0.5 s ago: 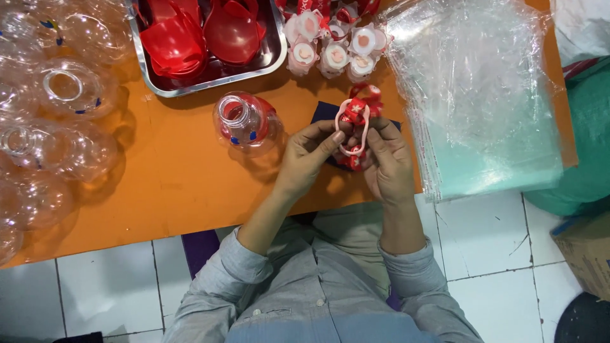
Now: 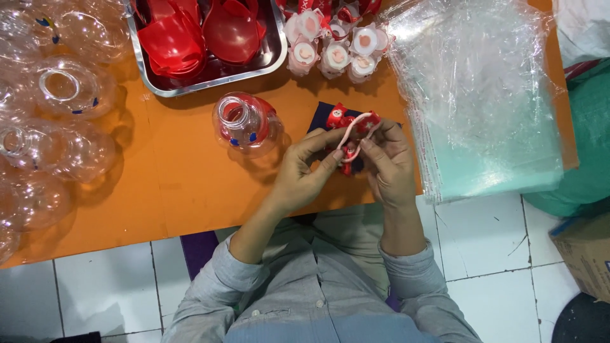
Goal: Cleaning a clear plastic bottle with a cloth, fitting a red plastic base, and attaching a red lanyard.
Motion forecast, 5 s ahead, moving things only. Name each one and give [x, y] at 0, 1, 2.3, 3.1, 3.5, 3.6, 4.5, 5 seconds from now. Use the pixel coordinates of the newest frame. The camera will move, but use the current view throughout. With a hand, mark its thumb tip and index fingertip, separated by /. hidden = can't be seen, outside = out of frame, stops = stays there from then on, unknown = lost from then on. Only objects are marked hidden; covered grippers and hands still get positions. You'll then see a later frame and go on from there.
red lanyard with pink ring: [353, 136] [358, 161] [357, 149] [406, 144] [389, 150] [376, 156] [329, 171] [323, 174]
left hand: [342, 150]/[351, 130] [338, 147]/[353, 132] [357, 158]/[360, 148] [313, 144]/[329, 130] [297, 188]/[296, 184] [284, 203]/[284, 198] [310, 194]/[300, 165] [313, 158]/[325, 169]
right hand: [366, 141]/[370, 124] [387, 151]/[359, 168] [377, 139]/[376, 132] [591, 96]/[550, 106] [527, 87]/[510, 95] [502, 88]/[493, 99] [405, 116]/[373, 136] [385, 118]/[359, 143]

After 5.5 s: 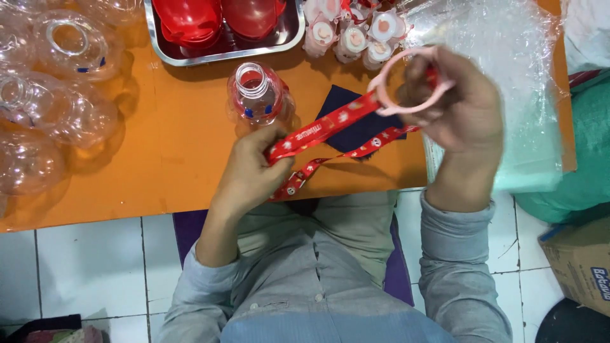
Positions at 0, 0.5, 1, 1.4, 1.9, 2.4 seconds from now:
red lanyard with pink ring: [343, 135] [286, 146] [280, 138] [298, 141] [300, 137] [306, 141]
clear plastic bottle with red base: [258, 97] [257, 88] [239, 81] stops
left hand: [285, 157]/[285, 157] [271, 128]/[225, 72] [216, 147]/[214, 121] [231, 148]/[230, 130] [228, 144]/[218, 128] [236, 140]/[211, 127]
right hand: [438, 53]/[413, 82] [303, 84]/[291, 98] [339, 67]/[324, 80] [373, 80]/[386, 64] [276, 180]/[277, 175] [294, 183]/[289, 178]

